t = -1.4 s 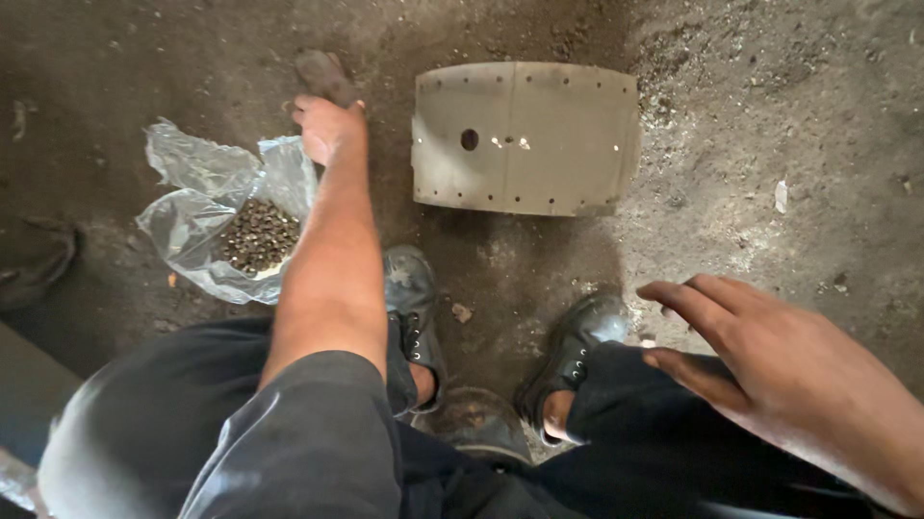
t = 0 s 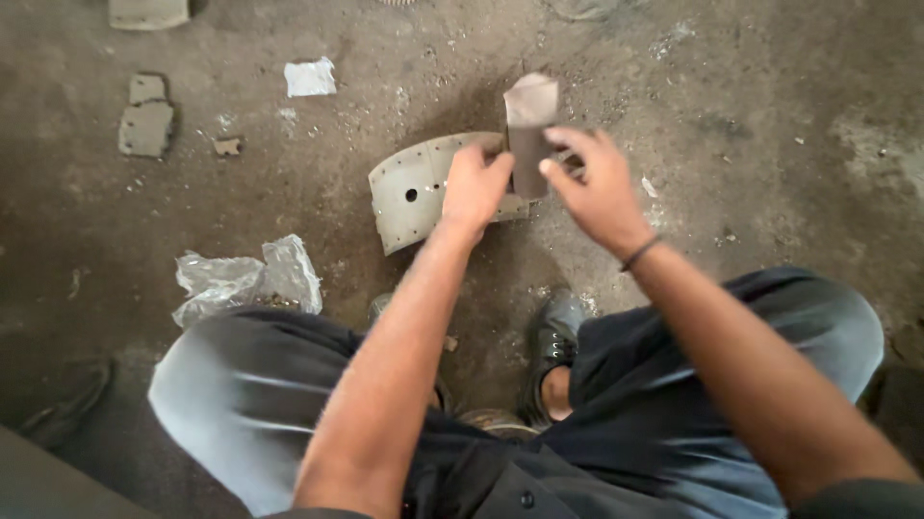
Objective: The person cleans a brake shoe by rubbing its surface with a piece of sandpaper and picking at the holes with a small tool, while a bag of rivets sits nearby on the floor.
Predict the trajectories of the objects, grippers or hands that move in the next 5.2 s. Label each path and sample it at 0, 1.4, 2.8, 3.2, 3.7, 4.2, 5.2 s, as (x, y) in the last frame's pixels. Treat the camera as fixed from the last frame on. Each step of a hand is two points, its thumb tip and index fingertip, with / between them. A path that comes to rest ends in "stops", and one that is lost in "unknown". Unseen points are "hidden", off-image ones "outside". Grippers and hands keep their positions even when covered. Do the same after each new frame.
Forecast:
piece of brown sandpaper: (530, 136) (558, 240) (531, 168) (534, 166) (543, 178) (530, 158) (523, 160)
left hand: (509, 157)/(509, 146) (538, 225)/(529, 214) (478, 169)/(456, 139) (479, 167)/(458, 136) (481, 167)/(459, 135) (486, 168)/(467, 139) (478, 164)/(465, 141)
right hand: (544, 165)/(549, 132) (587, 200)/(589, 208) (535, 177)/(539, 175) (537, 170)/(542, 172) (543, 179)/(547, 182) (528, 168)/(532, 156) (509, 187)/(506, 164)

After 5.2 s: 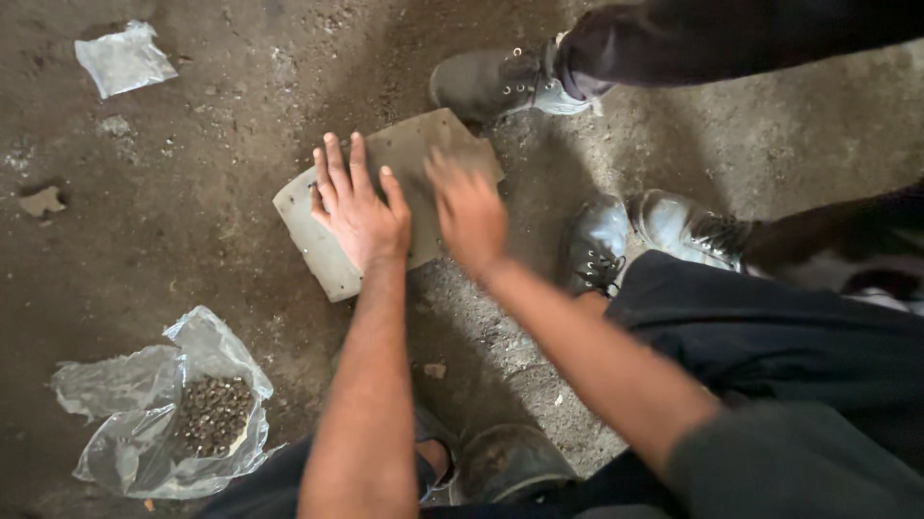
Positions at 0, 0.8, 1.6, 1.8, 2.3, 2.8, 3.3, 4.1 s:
piece of brown sandpaper: (453, 150) (426, 118) (482, 175) (475, 133) (483, 148) (464, 157) (466, 199) (422, 131)
left hand: (386, 169)/(354, 134) (380, 175)/(352, 138) (383, 180)/(351, 137) (382, 179)/(351, 137) (382, 178)/(353, 135) (380, 175)/(351, 136) (374, 176)/(351, 138) (371, 185)/(354, 145)
right hand: (442, 196)/(429, 163) (438, 137)/(433, 119) (483, 198)/(485, 186) (482, 149)/(487, 144) (487, 168)/(490, 159) (455, 186)/(449, 159) (442, 231)/(432, 201) (418, 167)/(405, 140)

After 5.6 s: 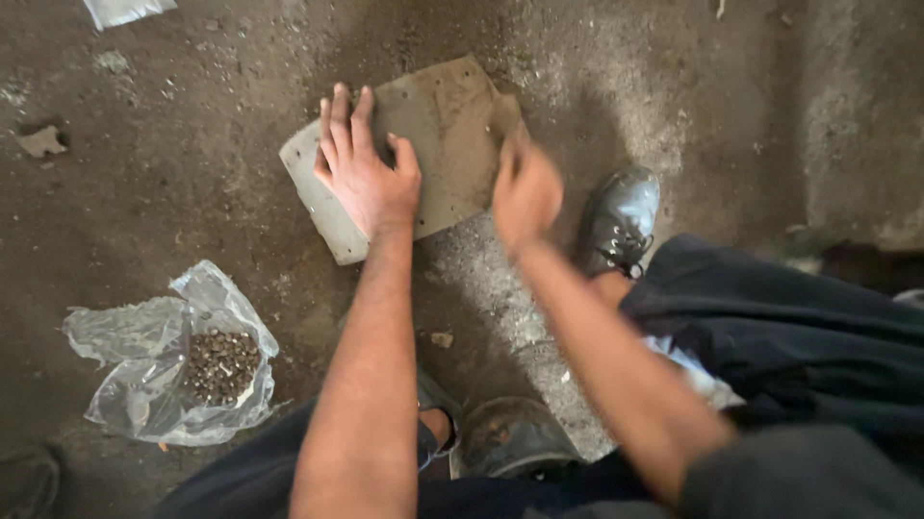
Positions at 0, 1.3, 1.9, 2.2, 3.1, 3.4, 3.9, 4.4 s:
piece of brown sandpaper: (508, 123) (439, 62) (484, 177) (457, 75) (534, 112) (525, 159) (505, 146) (455, 77)
left hand: (394, 138)/(363, 88) (377, 135)/(362, 89) (377, 146)/(367, 96) (374, 146)/(368, 96) (393, 138)/(372, 91) (391, 134)/(370, 87) (387, 130)/(372, 89) (382, 134)/(368, 92)
right hand: (507, 147)/(517, 139) (428, 104)/(418, 70) (458, 202)/(449, 169) (452, 117)/(447, 88) (538, 112)/(542, 110) (502, 183)/(504, 162) (487, 163)/(491, 131) (444, 102)/(437, 77)

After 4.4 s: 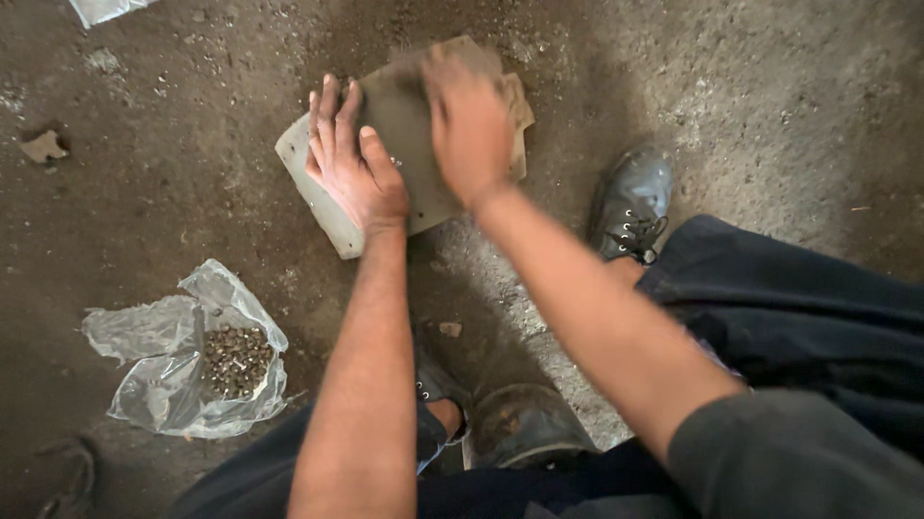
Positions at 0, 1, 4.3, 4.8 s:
piece of brown sandpaper: (445, 65) (469, 49) hidden hidden
right hand: (434, 92)/(426, 65) (463, 86)/(481, 50) (479, 298)/(475, 299) (563, 142)/(570, 160)

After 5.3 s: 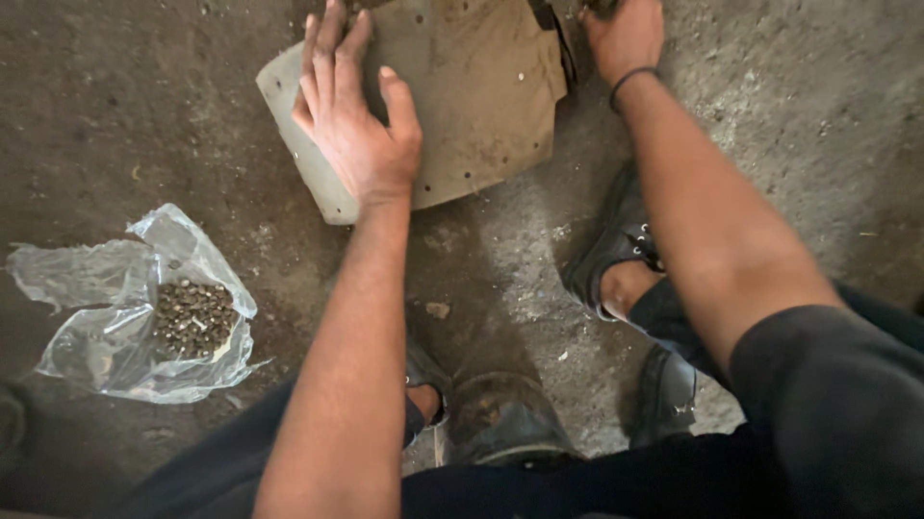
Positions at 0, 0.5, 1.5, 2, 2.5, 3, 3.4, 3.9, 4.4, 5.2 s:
piece of brown sandpaper: (601, 7) (609, 21) (639, 66) (618, 25) (594, 50) (587, 23) (571, 35) (550, 99) (487, 151) (469, 216)
left hand: (389, 73)/(360, 15) (460, 70)/(421, 24) (389, 93)/(349, 45) (390, 101)/(362, 48) (396, 98)/(371, 40) (396, 97)/(372, 39) (393, 98)/(369, 42) (390, 96)/(366, 40) (386, 97)/(367, 39) (331, 106)/(314, 55)
right hand: (581, 13)/(608, 0) outside (625, 39)/(624, 48) (590, 21)/(608, 4) (580, 46)/(590, 40) (581, 35)/(592, 4) (582, 38)/(566, 25) (573, 105)/(571, 52) (454, 188)/(451, 135) (441, 243)/(422, 192)

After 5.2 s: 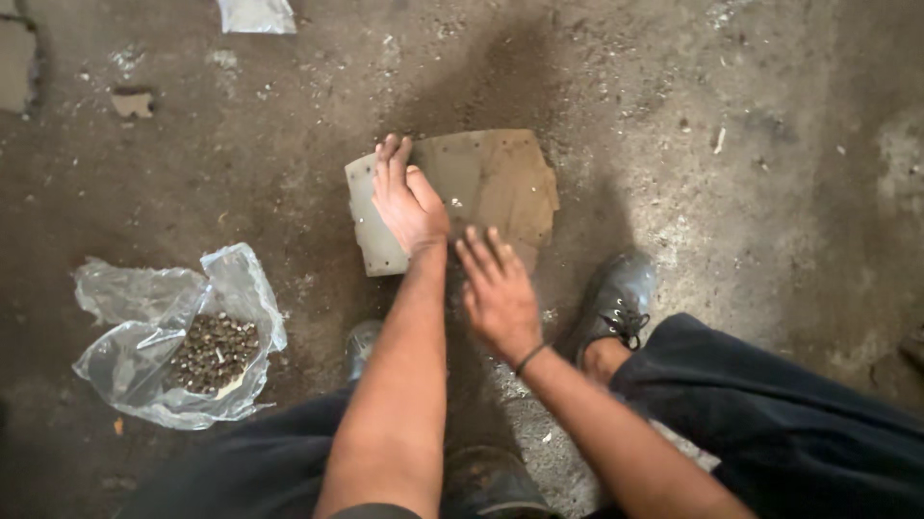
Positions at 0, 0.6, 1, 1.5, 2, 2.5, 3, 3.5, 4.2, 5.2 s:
piece of brown sandpaper: (494, 251) (488, 143) (465, 146) (483, 137) (509, 176) (488, 220) (484, 243) (474, 215) (454, 166) (467, 193)
left hand: (411, 167)/(406, 137) (415, 170)/(409, 139) (416, 172)/(409, 141) (416, 170)/(408, 143) (425, 181)/(385, 154) (406, 188)/(387, 159) stops
right hand: (470, 271)/(464, 230) (480, 187)/(477, 144) (462, 192)/(457, 151) (477, 184)/(476, 143) (485, 204)/(495, 159) (471, 264)/(472, 212) (458, 271)/(452, 223) (459, 262)/(445, 212) (441, 221)/(434, 175) (460, 244)/(463, 198)

